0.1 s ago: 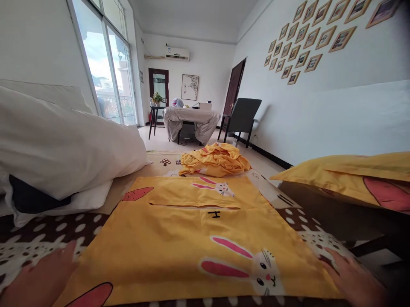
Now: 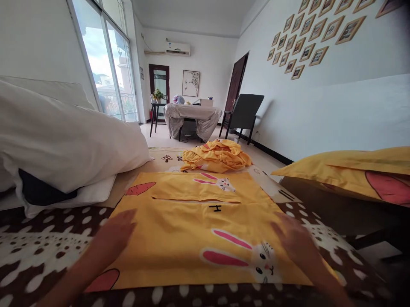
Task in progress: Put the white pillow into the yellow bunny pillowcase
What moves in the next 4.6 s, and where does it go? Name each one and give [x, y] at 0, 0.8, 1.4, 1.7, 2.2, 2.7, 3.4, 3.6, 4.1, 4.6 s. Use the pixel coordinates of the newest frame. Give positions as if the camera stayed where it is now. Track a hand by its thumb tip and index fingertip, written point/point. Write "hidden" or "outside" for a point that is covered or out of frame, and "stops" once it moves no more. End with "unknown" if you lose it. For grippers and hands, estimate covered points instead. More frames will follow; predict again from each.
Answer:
left hand: [143, 221]/[149, 213] [125, 223]/[134, 210] [203, 224]/[204, 218] [182, 225]/[185, 213] [133, 217]/[141, 204] [172, 184]/[171, 180] [189, 182]/[190, 177] [189, 183]/[188, 179] [189, 183]/[188, 179] [164, 182]/[163, 178]
right hand: [257, 220]/[254, 211] [257, 223]/[254, 213] [169, 258]/[157, 259] [206, 220]/[206, 208] [245, 209]/[242, 202] [212, 186]/[213, 182] [192, 183]/[190, 178] [193, 183]/[193, 179] [194, 183]/[194, 179] [219, 183]/[217, 180]

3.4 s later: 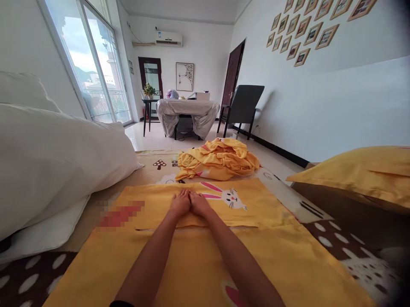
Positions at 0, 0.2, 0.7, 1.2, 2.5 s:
left hand: [187, 197]/[187, 190] [187, 198]/[185, 191] [186, 198]/[185, 191] [154, 200]/[154, 193] [150, 195]/[150, 187]
right hand: [190, 198]/[188, 191] [191, 198]/[192, 191] [193, 198]/[192, 191] [224, 196]/[221, 190] [237, 192]/[237, 185]

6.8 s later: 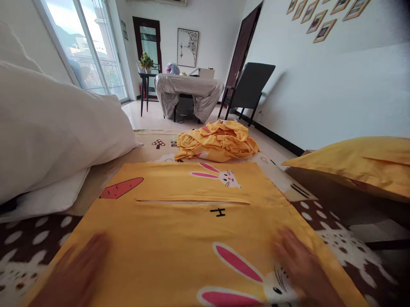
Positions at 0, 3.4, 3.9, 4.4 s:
yellow bunny pillowcase: [191, 229] [202, 198] [203, 199] [204, 201]
left hand: [94, 271]/[111, 243] [187, 176]/[195, 170] [192, 188]/[196, 168] [172, 180]/[179, 166]

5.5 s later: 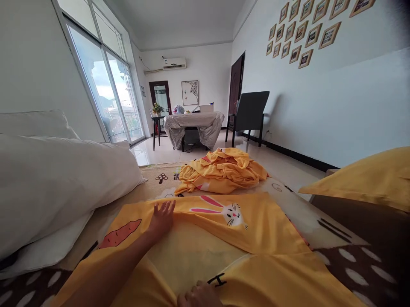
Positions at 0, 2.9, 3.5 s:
yellow bunny pillowcase: [195, 249] outside outside
white pillow: [63, 183] [189, 235] [181, 247]
left hand: [168, 218]/[174, 202] [139, 213]/[153, 203] [144, 219]/[149, 204]
right hand: [181, 299]/outside [341, 200]/[309, 159] [123, 204]/[141, 193]

